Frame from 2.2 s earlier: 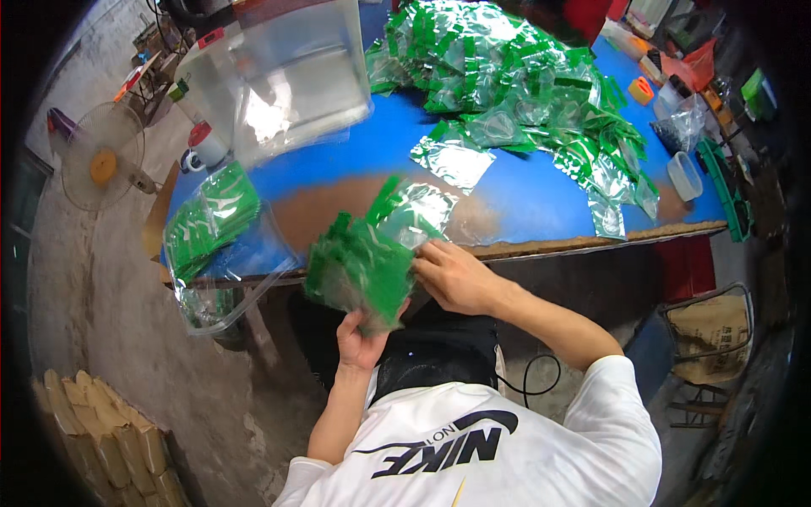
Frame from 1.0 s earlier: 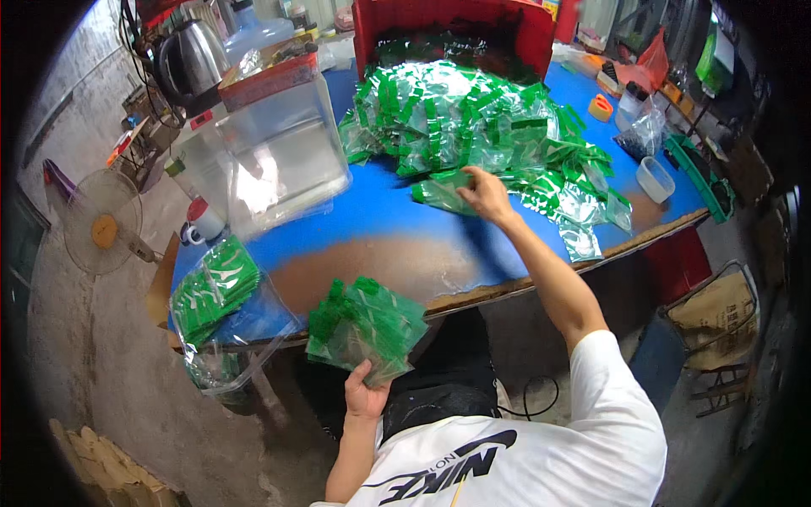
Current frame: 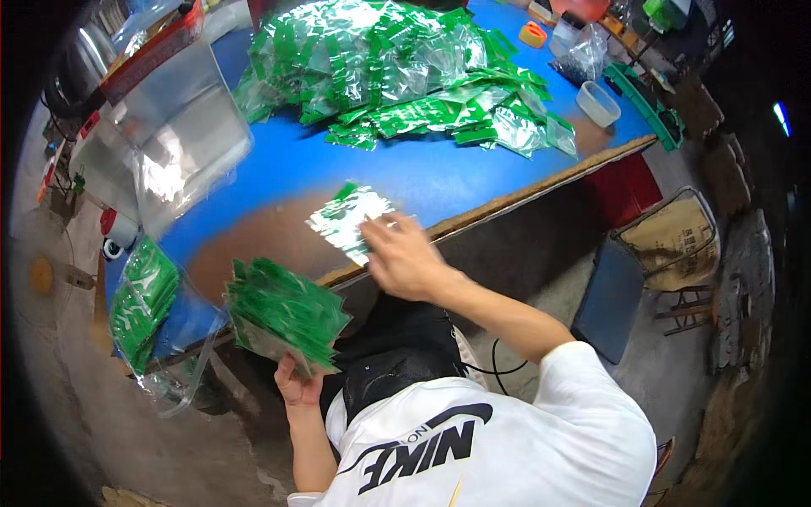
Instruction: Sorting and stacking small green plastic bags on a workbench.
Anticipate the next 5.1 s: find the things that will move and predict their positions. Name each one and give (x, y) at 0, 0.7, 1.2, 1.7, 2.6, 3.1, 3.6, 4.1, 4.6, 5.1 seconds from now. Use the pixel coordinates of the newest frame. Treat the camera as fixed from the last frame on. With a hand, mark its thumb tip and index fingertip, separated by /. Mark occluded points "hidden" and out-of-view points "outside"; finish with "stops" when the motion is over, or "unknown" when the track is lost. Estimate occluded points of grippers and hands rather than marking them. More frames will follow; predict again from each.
loose bunch of green bags: (412, 119) (404, 120) (403, 117) (403, 125) (308, 185) (308, 185) (308, 185) (308, 185) (308, 185) (287, 189)
big heap of green bags: (393, 70) (393, 70) (393, 70) (393, 70) (393, 70) (368, 68) (358, 53) (364, 54) (394, 64) (345, 90)
left hand: (290, 357)/(290, 326) (295, 343)/(291, 321) (297, 340)/(292, 319) (301, 335)/(296, 314) (303, 348)/(294, 323) (309, 354)/(296, 325) (309, 359)/(295, 330) (312, 362)/(294, 331) (306, 357)/(293, 329) (291, 366)/(288, 339)
right hand: (372, 258)/(368, 226) (454, 130)/(435, 94) (449, 110)/(437, 96) (454, 114)/(430, 111) (376, 105)/(360, 65) (400, 99)/(359, 69) (390, 60)/(350, 40) (383, 88)/(351, 28) (346, 129)/(367, 81) (296, 221)/(287, 153)

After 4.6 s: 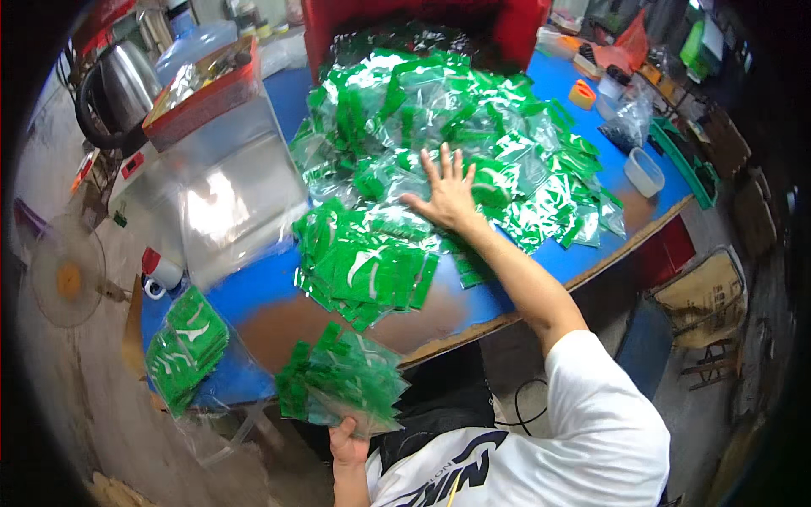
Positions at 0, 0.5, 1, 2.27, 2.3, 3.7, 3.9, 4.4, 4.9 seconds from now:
thick stack of small green bags: (342, 380) (330, 391) (326, 413) (326, 398) (325, 399) (319, 430) (315, 426) (313, 426) (306, 428)
loose bunch of green bags: (365, 264) (341, 265) (358, 268) (344, 277) (344, 277) (352, 318) (342, 306) (345, 264) hidden
big heap of green bags: (456, 146) (425, 208) stops
left hand: (351, 424)/(338, 394) (335, 430)/(332, 403) (335, 451)/(331, 420) (329, 439)/(330, 410) (327, 441)/(329, 411) (320, 467)/(311, 431) (319, 469)/(313, 433) (317, 466)/(316, 438) (308, 478)/(309, 447)
right hand: (400, 201)/(422, 151) (351, 300)/(343, 231) (349, 270)/(328, 210) (417, 320)/(402, 261) (401, 339)/(384, 280) (388, 371)/(362, 354) (383, 318)/(371, 306) (389, 165)/(400, 140) (348, 309)/(343, 261)

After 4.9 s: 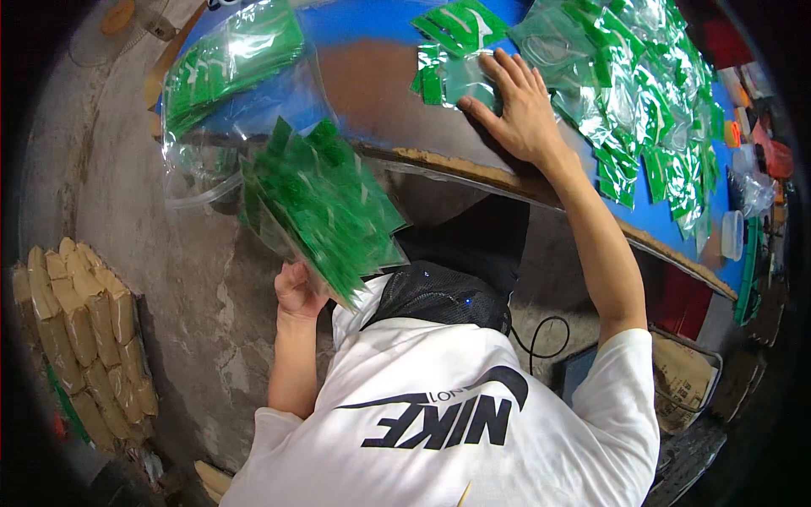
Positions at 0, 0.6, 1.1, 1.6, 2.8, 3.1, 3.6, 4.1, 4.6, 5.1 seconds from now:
thick stack of small green bags: (323, 209) (329, 192) (313, 147) (394, 69) (417, 66) (444, 48) (431, 83) (467, 161) (386, 192) (298, 164)
large clear bag of stacked green bags: (236, 82) (236, 82) (236, 82) (236, 82) (236, 82) (236, 82) (236, 82) (236, 82) (236, 82) (230, 67)
left hand: (288, 276)/(312, 235) (326, 249)/(330, 209) (336, 209)/(325, 167) (406, 120)/(370, 40) (429, 124)/(399, 39) (434, 113)/(391, 59) (419, 138)/(373, 43) (446, 172)/(415, 73) (291, 148)/(281, 119) (225, 100)/(218, 99)
right hand: (465, 100)/(488, 54) (424, 47)/(435, 22) (405, 87)/(408, 42) (403, 121)/(436, 38) (408, 119)/(445, 42) (425, 75)/(435, 49) (432, 125)/(469, 56) (477, 181)/(476, 107) (385, 181)/(386, 141) (282, 132)/(294, 122)

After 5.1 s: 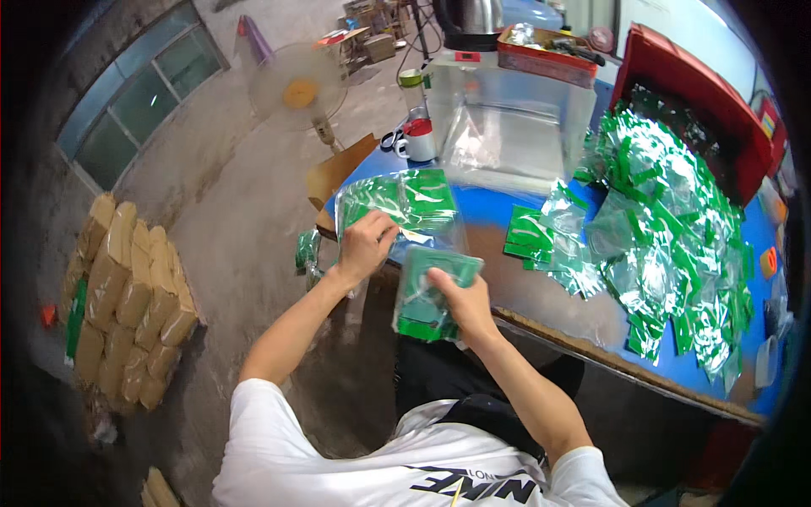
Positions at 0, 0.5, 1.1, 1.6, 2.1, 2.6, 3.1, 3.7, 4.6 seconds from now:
thick stack of small green bags: (435, 294) (495, 261) (441, 268) (439, 240) hidden hidden hidden hidden hidden
large clear bag of stacked green bags: (399, 209) (397, 218) (407, 221) (436, 217) (413, 224) (420, 239) (440, 243) (447, 242) (440, 243)
left hand: (395, 232)/(390, 229) (428, 264)/(426, 257) (437, 222)/(432, 219) (451, 204)/(445, 201) (482, 216)/(475, 195) (392, 206)/(404, 200) (414, 209)/(404, 193) (433, 235)/(430, 194) (415, 247)/(421, 204)
right hand: (434, 271)/(437, 267) (503, 241)/(507, 239) (441, 236)/(432, 242) (420, 203)/(412, 204) (474, 205)/(451, 202) (432, 195)/(405, 198) (490, 212)/(484, 233) (484, 201)/(493, 211) (483, 264)/(484, 266)

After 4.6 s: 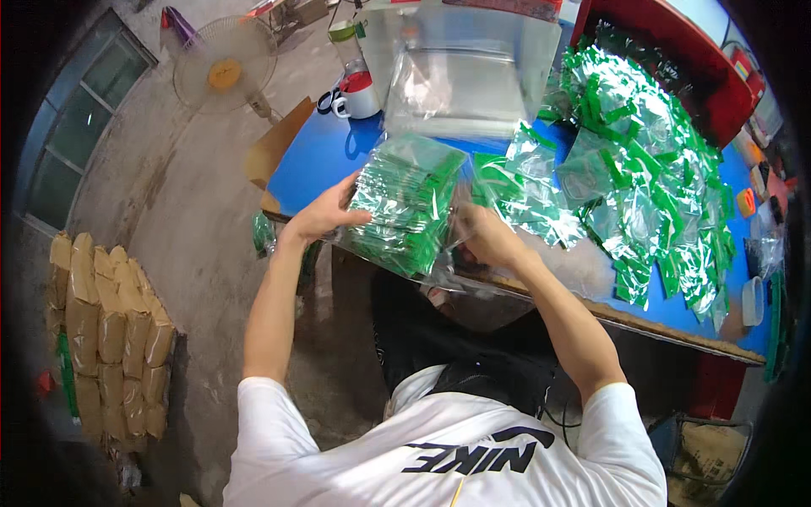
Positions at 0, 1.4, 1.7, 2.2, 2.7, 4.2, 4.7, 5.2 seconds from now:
large clear bag of stacked green bags: (405, 208) (362, 174) stops
thin stack of small green bags: hidden (539, 153) (505, 184) (434, 303) (457, 271) (462, 287) (460, 276) (450, 282)
left hand: (378, 219)/(378, 167) (416, 220)/(421, 190) (467, 259)/(476, 238) (440, 306)/(442, 293) (461, 295)/(440, 266) (463, 304)/(462, 289) (467, 299)/(464, 281) (461, 303)/(461, 282)
right hand: (456, 225)/(457, 227) (527, 174)/(535, 168) (508, 228)/(506, 219) (472, 287)/(472, 247) (524, 246)/(536, 207) (523, 302)/(544, 258) (506, 305)/(510, 270) (526, 248)/(531, 229)

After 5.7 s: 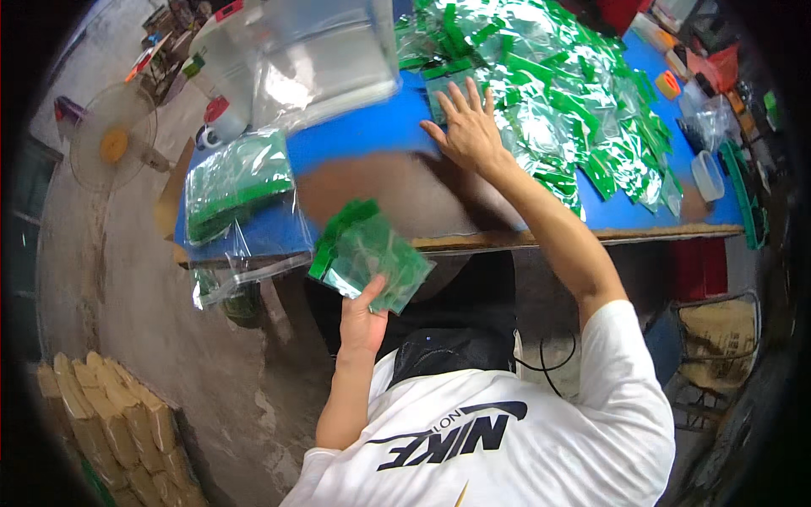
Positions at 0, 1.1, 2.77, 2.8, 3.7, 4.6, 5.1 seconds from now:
thin stack of small green bags: (369, 257) (377, 259) (380, 266) (379, 262) (396, 250) (384, 254) (385, 260)
left hand: (378, 280)/(366, 259) (391, 287)/(377, 259) (388, 285)/(383, 264) (386, 284)/(382, 263) (391, 277)/(395, 256) (394, 277)/(388, 256) (394, 296)/(388, 268)
right hand: (427, 134)/(441, 111) (479, 184)/(480, 162) (444, 239)/(432, 225) (458, 209)/(451, 198) (517, 133)/(526, 125) (461, 245)/(442, 216) (438, 242)/(430, 220)

